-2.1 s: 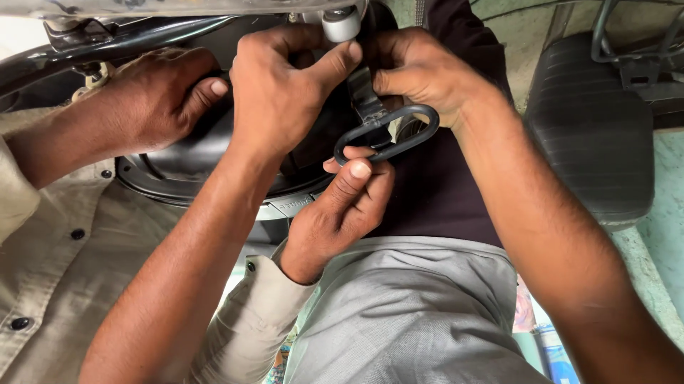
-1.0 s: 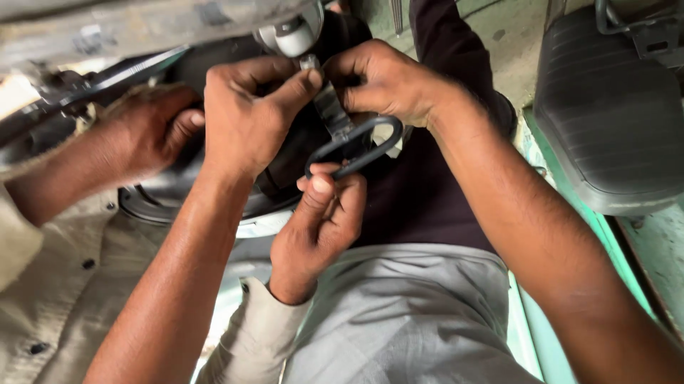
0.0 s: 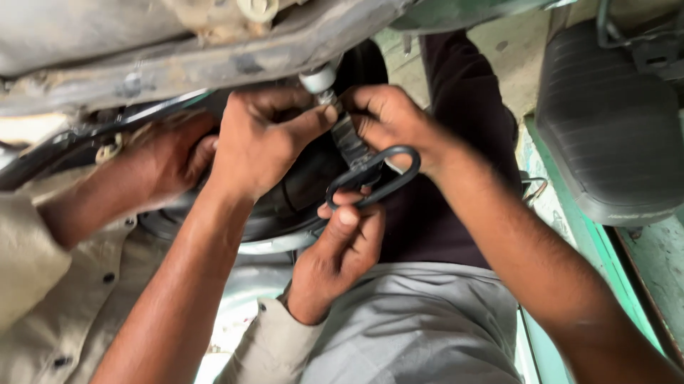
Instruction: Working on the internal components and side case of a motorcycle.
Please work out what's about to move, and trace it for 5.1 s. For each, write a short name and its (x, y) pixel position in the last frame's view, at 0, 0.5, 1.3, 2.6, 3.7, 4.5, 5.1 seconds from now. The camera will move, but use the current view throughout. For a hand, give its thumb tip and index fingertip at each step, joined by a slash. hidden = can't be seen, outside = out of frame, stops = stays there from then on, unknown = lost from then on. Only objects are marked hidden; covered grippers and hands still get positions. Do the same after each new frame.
black oval loop handle with metal bracket: (368, 169) (355, 184) (358, 180) (352, 178) (324, 142) (341, 143) (361, 159)
left hand: (329, 113)/(322, 115) (319, 120)/(314, 129) (308, 121)/(300, 135) (299, 131)/(290, 143) (263, 167)/(329, 131) (275, 159)/(345, 141) (303, 107)/(291, 121)
right hand: (347, 122)/(334, 123) (337, 119)/(341, 100) (321, 122)/(330, 104) (309, 129)/(318, 99) (309, 113)/(311, 103) (316, 107)/(311, 111) (321, 117)/(314, 117)

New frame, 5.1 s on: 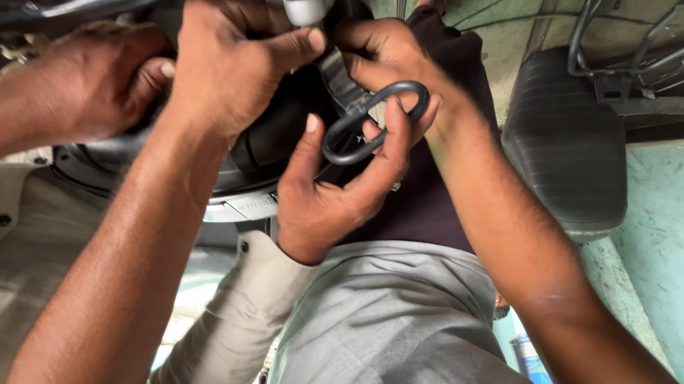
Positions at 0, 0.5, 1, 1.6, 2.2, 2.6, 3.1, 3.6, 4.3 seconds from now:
black oval loop handle with metal bracket: (367, 111) (368, 112) (359, 123) (337, 127) (326, 130) (323, 134) (314, 132) (312, 140) (267, 213)
left hand: (318, 34)/(300, 50) (324, 39)/(311, 41) (324, 38)/(310, 39) (318, 40)/(305, 40) (319, 40)/(304, 46) (320, 47)/(305, 46) (314, 52)/(303, 54) (307, 55)/(296, 59) (216, 124)/(221, 109)
right hand: (329, 57)/(318, 59) (331, 75)/(323, 57) (335, 61)/(324, 59) (335, 82)/(325, 67) (333, 74)/(318, 67) (330, 77)/(314, 72) (323, 76)/(315, 75) (324, 85)/(313, 84) (403, 95)/(394, 75)

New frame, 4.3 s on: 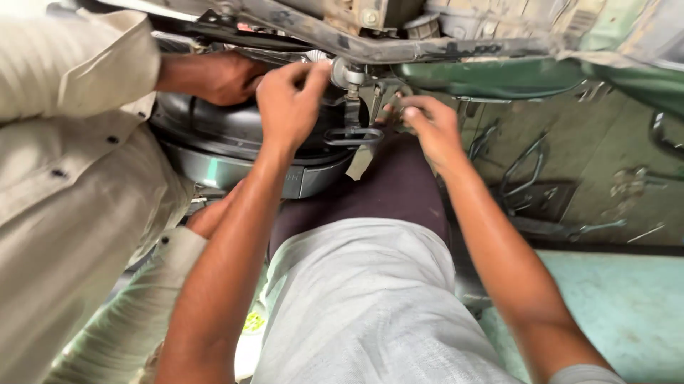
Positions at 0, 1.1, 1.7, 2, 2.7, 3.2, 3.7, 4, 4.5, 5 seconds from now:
black oval loop handle with metal bracket: (353, 131) (353, 131) (358, 115) (355, 115) (356, 114) (363, 114) (363, 103) (368, 110) (370, 121) (364, 116)
left hand: (333, 76)/(325, 79) (300, 179)/(307, 161) (288, 192)/(302, 183) (286, 202)/(298, 192) (306, 181)/(312, 177) outside unknown
right hand: (407, 112)/(402, 104) (412, 93)/(405, 91) (354, 89)/(348, 85) (357, 87)/(350, 83) (357, 89)/(348, 87) (366, 88)/(352, 79) (366, 84)/(354, 76) (365, 86)/(355, 83) (368, 98)/(361, 90) (368, 103)/(360, 91)

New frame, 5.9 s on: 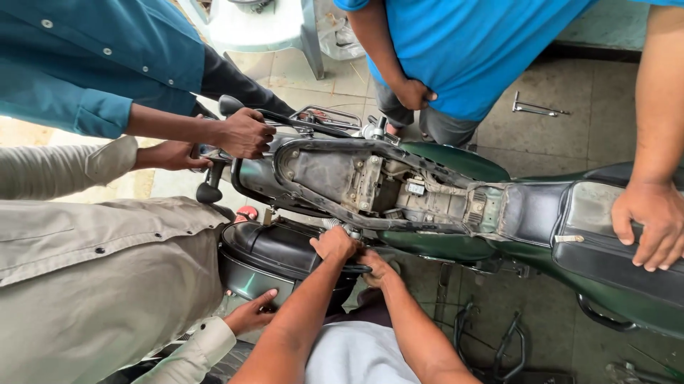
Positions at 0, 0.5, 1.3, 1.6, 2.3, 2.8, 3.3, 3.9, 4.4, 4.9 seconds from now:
black oval loop handle with metal bracket: (357, 267) (354, 267) (356, 278) stops
right hand: (353, 256)/(347, 249) (352, 255)/(347, 251) (359, 266)/(353, 259) stops

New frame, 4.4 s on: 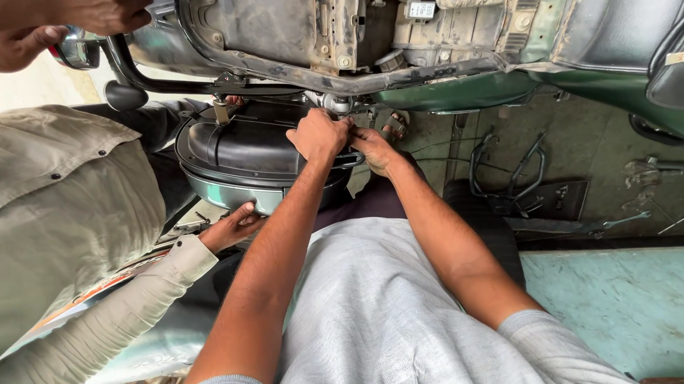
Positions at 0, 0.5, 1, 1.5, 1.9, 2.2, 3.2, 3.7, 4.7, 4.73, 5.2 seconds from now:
black oval loop handle with metal bracket: (347, 158) (346, 162) (350, 159) (358, 157) (363, 151) (363, 149) (358, 149) stops
left hand: (351, 120)/(334, 127) (350, 119)/(335, 123) (348, 117)/(334, 123) (342, 116)/(330, 122) (339, 113)/(330, 120) (337, 110)/(328, 119) (296, 117)/(309, 122) (341, 114)/(326, 122) (284, 126)/(293, 127) (278, 130)/(289, 133) (332, 121)/(331, 123)

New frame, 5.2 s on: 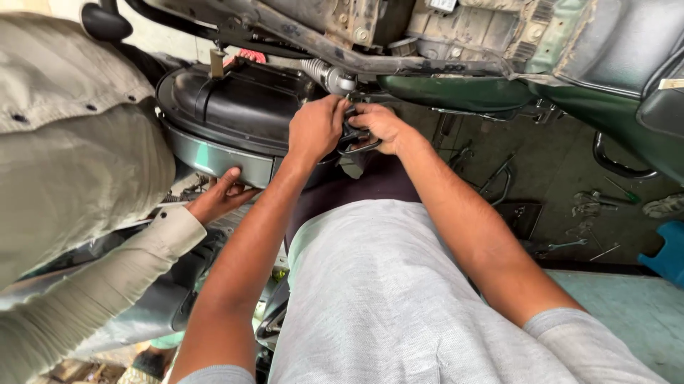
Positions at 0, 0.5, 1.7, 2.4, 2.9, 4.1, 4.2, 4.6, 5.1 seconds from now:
black oval loop handle with metal bracket: (358, 139) (367, 136) (494, 11) (478, 57) stops
left hand: (345, 104)/(342, 108) (342, 112)/(333, 109) (350, 113)/(335, 105) (351, 113)/(335, 107) (349, 112)/(337, 107) (310, 98)/(325, 108) (314, 92)/(328, 114) (340, 88)/(325, 98) (337, 78)/(327, 95)
right hand: (350, 120)/(340, 114) (358, 119)/(349, 109) (486, 12)/(499, 3) (372, 119)/(369, 112) (346, 123)/(343, 120) (346, 117)/(347, 126) (346, 118)/(349, 127) (341, 123)/(346, 128) (343, 125)/(346, 126)

